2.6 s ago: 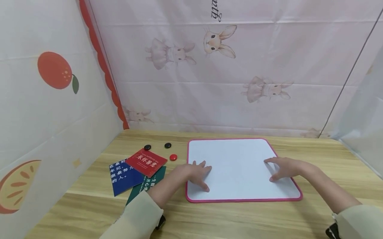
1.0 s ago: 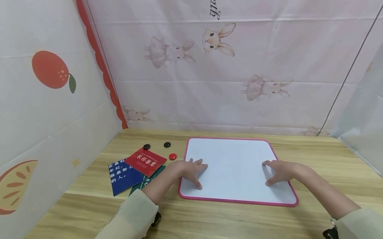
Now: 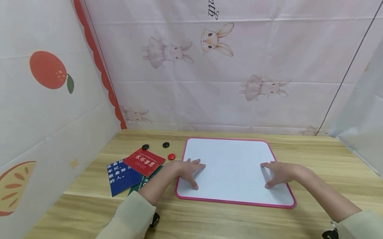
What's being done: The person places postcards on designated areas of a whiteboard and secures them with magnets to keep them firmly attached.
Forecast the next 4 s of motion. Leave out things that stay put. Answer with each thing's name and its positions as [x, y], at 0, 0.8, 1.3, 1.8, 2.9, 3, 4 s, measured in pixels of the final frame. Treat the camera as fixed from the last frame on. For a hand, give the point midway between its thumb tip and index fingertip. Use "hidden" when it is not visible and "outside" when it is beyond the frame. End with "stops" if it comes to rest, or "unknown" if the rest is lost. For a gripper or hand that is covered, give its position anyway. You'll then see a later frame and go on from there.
right hand: [261, 176] [260, 162] [268, 170] stops

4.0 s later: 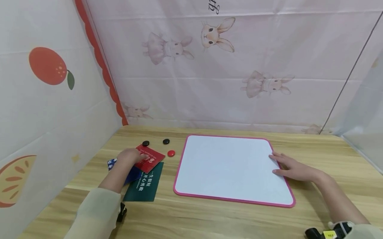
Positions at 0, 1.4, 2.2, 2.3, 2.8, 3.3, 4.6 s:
red postcard: [148, 159] [142, 163] [139, 165] [139, 165] [138, 162] [137, 161] [145, 159]
left hand: [137, 157] [137, 158] [137, 158] [136, 157] [132, 157] [125, 155] [132, 152]

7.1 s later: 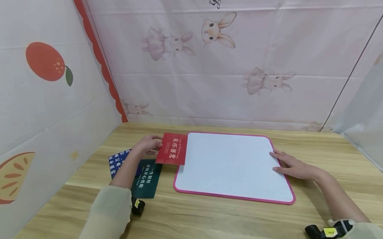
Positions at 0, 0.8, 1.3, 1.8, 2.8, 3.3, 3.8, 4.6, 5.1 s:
red postcard: [172, 149] [180, 150] [183, 151] [187, 152] [194, 154] [195, 155] stops
left hand: [160, 141] [168, 141] [172, 142] [176, 143] [183, 145] [183, 146] stops

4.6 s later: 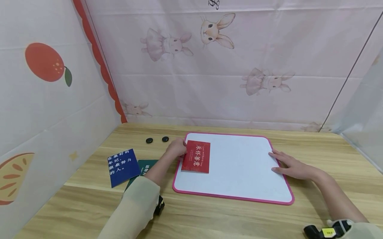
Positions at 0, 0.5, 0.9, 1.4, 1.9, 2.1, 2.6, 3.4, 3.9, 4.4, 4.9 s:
round red magnet: hidden hidden hidden hidden hidden [172, 152] [171, 151] [171, 150] [174, 146] [178, 144] [183, 143]
left hand: [184, 148] [184, 148] [184, 148] [183, 145] [176, 142] [172, 147] [170, 152] [170, 152] [173, 148] [178, 147] [183, 144]

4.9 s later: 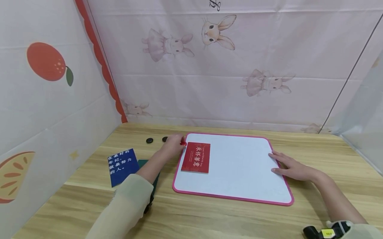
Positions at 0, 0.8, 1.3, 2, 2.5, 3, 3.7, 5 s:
round red magnet: [183, 143] [191, 141] [195, 141] [198, 141] [200, 142] [200, 142] [199, 145] [199, 145]
left hand: [183, 145] [190, 143] [194, 143] [197, 144] [199, 145] [199, 145] [195, 142] [170, 144]

